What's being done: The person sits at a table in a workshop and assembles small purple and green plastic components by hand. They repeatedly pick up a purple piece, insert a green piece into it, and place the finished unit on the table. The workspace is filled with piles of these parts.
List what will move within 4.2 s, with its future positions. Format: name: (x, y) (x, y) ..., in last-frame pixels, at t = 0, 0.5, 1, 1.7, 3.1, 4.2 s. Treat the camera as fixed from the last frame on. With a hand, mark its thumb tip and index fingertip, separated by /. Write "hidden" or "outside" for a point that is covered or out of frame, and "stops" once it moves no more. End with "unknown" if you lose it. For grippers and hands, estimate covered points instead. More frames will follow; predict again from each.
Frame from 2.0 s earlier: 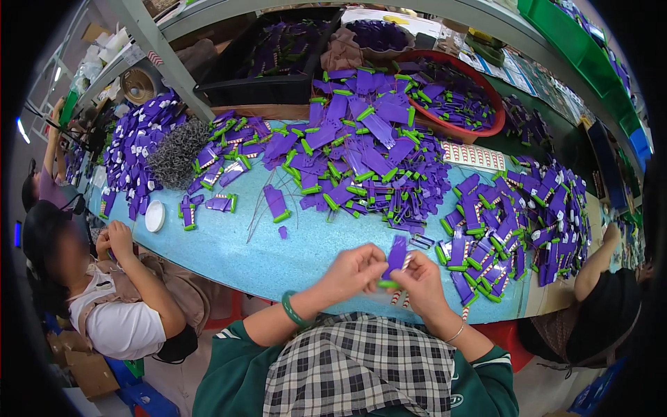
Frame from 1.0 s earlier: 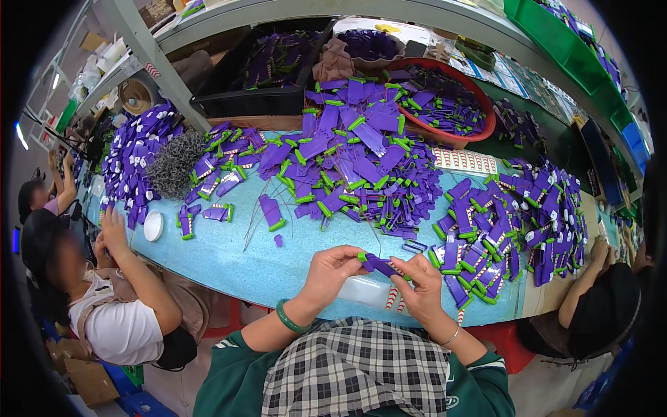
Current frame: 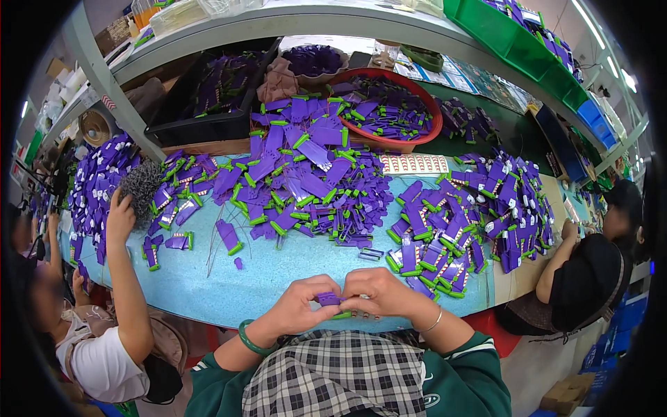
purple plate with green end: (330, 301) (269, 266) (331, 288) (387, 284) (440, 292) (440, 292)
purple plate with green end: (229, 237) (229, 237) (229, 237) (229, 237) (330, 288) (326, 276)
white sticker backing strip: (330, 305) (330, 305) (330, 305) (330, 305) (314, 301) (307, 299)
red and white teeth sticker: (356, 307) (356, 307) (356, 307) (356, 307) (344, 304) (340, 280)
small purple plastic cap: hidden (381, 217) (342, 281) hidden hidden hidden
left hand: (338, 307)/(335, 302) (271, 259)/(277, 253) (343, 295)/(340, 287) (326, 277)/(313, 266) (339, 301)/(340, 297) (328, 289)/(335, 264)
right hand: (346, 306)/(348, 299) (382, 221)/(386, 216) (344, 284)/(350, 278) (395, 263)/(396, 261) (349, 298)/(350, 293) (338, 290)/(344, 288)

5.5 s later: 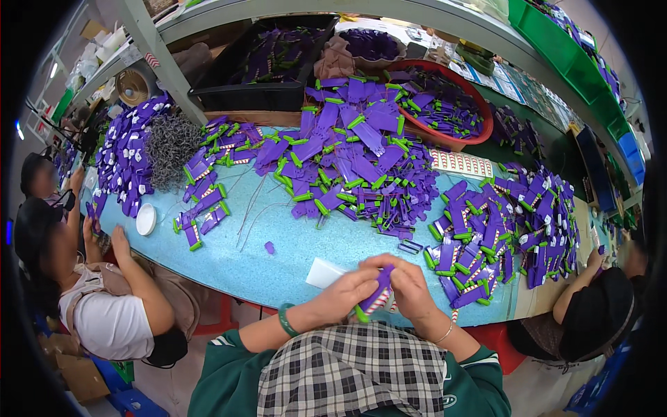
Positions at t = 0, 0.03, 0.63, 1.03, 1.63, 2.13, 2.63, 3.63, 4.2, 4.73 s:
purple plate with green end: (375, 293) (377, 287) (375, 300) (375, 289) (383, 268) (371, 263) (387, 279) (327, 250) (372, 271) (372, 279)
red and white teeth sticker: (379, 300) (385, 296) (386, 298) (383, 283) (393, 265) (378, 260) (385, 274) (341, 252) hidden hidden
small purple clip with green tip: hidden hidden hidden hidden (323, 226) (363, 277) (363, 274) hidden hidden hidden
small purple plastic cap: hidden hidden hidden hidden hidden hidden hidden (425, 211) (383, 267) (380, 276)
left hand: (377, 282)/(378, 291) (377, 282)/(378, 283) (359, 299)/(364, 303) (360, 289)/(365, 289) (319, 235)/(316, 229) (360, 281)/(361, 264) (351, 278)/(354, 266) (336, 252)/(334, 247) (374, 278)/(375, 276) (376, 288)/(371, 280)
right hand: (384, 274)/(371, 268) (389, 270)/(374, 263) (370, 275)/(368, 286) (390, 297)/(387, 302) (387, 281)/(384, 265) (377, 276)/(370, 263) (388, 287)/(380, 271) (422, 220)/(429, 215) (389, 271)/(390, 262) (382, 280)/(390, 269)

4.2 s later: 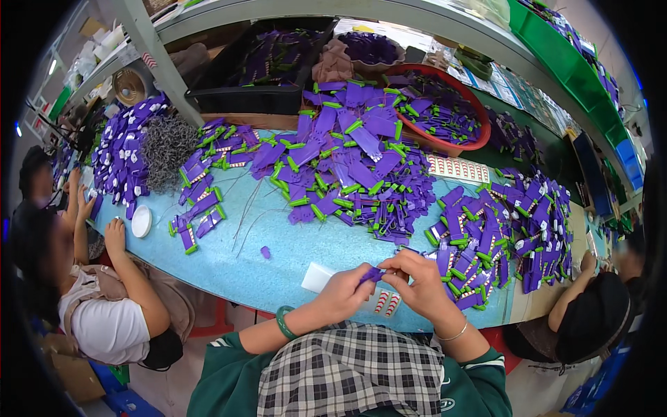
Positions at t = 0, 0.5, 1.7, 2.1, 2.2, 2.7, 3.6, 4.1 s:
purple plate with green end: (369, 276) (369, 284) (457, 252) hidden hidden hidden hidden hidden
purple plate with green end: hidden hidden hidden (338, 181) (317, 255) (347, 281) stops
white sticker backing strip: (349, 290) (349, 290) (349, 290) (350, 296) (341, 300) (332, 299) (333, 300) (338, 300)
red and white teeth sticker: (381, 301) (381, 301) (381, 301) (381, 301) (381, 301) (381, 301) (365, 306) (370, 282)
left hand: (371, 283)/(371, 281) (372, 293)/(368, 285) (367, 179)/(360, 169) (344, 197)/(337, 180) (325, 249)/(318, 220) (350, 286)/(356, 281) (351, 287)/(356, 279) (361, 285)/(365, 282)
right hand: (386, 276)/(387, 267) (379, 285)/(387, 274) (418, 278)/(422, 262) (376, 301)/(379, 292) (370, 301)/(371, 292) (363, 297)/(365, 288) (370, 295)/(372, 291) (372, 285)/(376, 278)

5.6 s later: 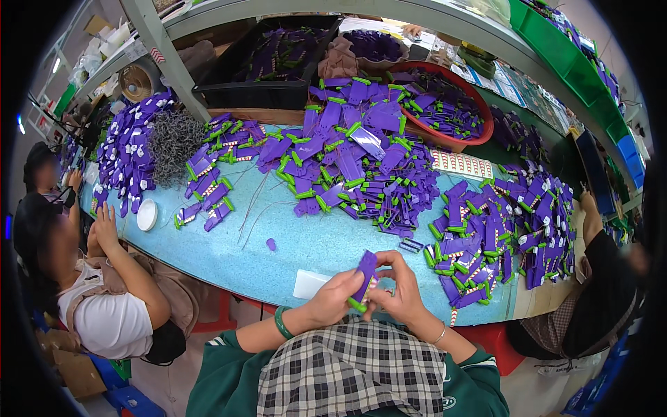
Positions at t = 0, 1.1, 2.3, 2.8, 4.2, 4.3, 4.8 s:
purple plate with green end: (364, 279) (376, 298) (378, 277) (389, 267) (340, 258) (327, 245) (376, 270)
red and white teeth sticker: (372, 284) (392, 296) hidden (405, 262) (364, 259) (351, 245) hidden
small purple plastic cap: hidden hidden hidden hidden hidden (413, 217) (385, 268)
left hand: (364, 277)/(379, 283) (361, 298)/(366, 300) (359, 269)/(364, 263) (362, 273)/(362, 260) (348, 259)/(348, 255) (334, 244)/(337, 238) (377, 274)/(378, 271)
right hand: (363, 287)/(375, 268) (369, 275)/(368, 285) (382, 286)/(373, 271) (391, 275)/(390, 257) (420, 223)/(420, 219) (418, 225)/(415, 217) (390, 272)/(391, 266)

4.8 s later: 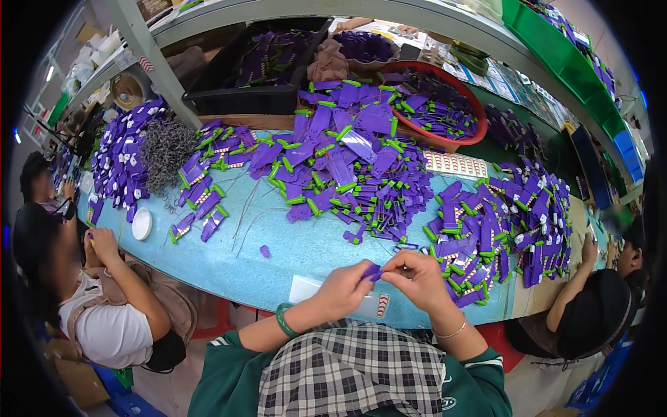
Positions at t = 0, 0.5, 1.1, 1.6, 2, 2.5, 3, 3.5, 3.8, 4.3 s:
purple plate with green end: (370, 274) (372, 285) (447, 248) hidden hidden hidden hidden hidden hidden hidden
purple plate with green end: hidden hidden hidden (352, 166) (313, 230) (350, 261) (359, 274) (357, 262) (361, 265) (360, 267)
purple plate with green end: hidden hidden hidden (353, 170) (299, 249) stops
white sticker backing strip: (340, 297) (340, 297) (340, 297) (334, 294) (325, 293) stops
red and white teeth sticker: (382, 305) (382, 305) (382, 305) (382, 305) (382, 305) (366, 304) (376, 287) (378, 270) (373, 271) (371, 274)
left hand: (371, 278)/(372, 275) (378, 291)/(376, 293) (380, 173)/(378, 164) (332, 163)/(332, 162) (316, 235)/(289, 182) (351, 270)/(360, 269) (373, 288)/(373, 288) (359, 271)/(366, 253) (362, 278)/(372, 257) (365, 285)/(375, 262)
right hand: (384, 276)/(384, 271) (379, 281)/(385, 280) (429, 271)/(437, 260) (373, 303)/(375, 294) (369, 298)/(373, 291) (371, 295)/(373, 292) (385, 279)/(386, 269) (373, 278)/(379, 276) stops

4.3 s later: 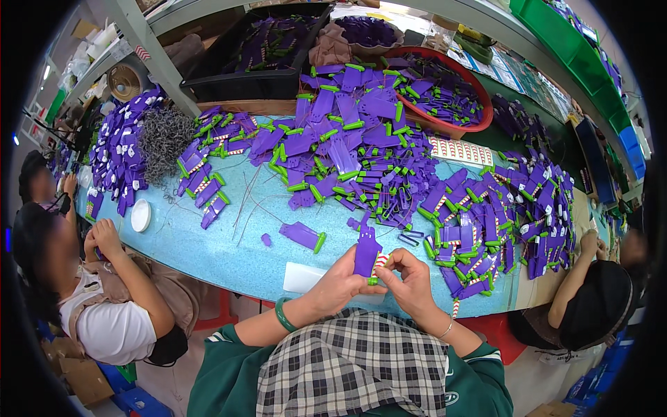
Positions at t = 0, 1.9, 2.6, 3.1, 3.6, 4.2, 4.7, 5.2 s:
purple plate with green end: (366, 255) (369, 284) (375, 282) (380, 267) (388, 263) (447, 247) (404, 270) (371, 274)
red and white teeth sticker: (379, 264) (383, 290) (386, 277) (389, 267) (397, 261) (465, 247) (409, 268) (386, 273)
small purple clip with green tip: hidden hidden hidden hidden hidden (413, 235) (384, 261) hidden
left hand: (371, 274)/(381, 250) (360, 286)/(367, 288) (363, 285)/(364, 281) (377, 275)/(378, 270) (379, 274)/(376, 276) (398, 238)/(403, 235) (372, 264)/(373, 252) (380, 280)/(385, 271)
right hand: (375, 270)/(383, 269) (381, 269)/(373, 267) (396, 286)/(387, 293) (383, 279)/(381, 272) (393, 268)/(389, 268) (442, 261)/(456, 234) (397, 283)/(400, 260) (379, 297)/(376, 269)

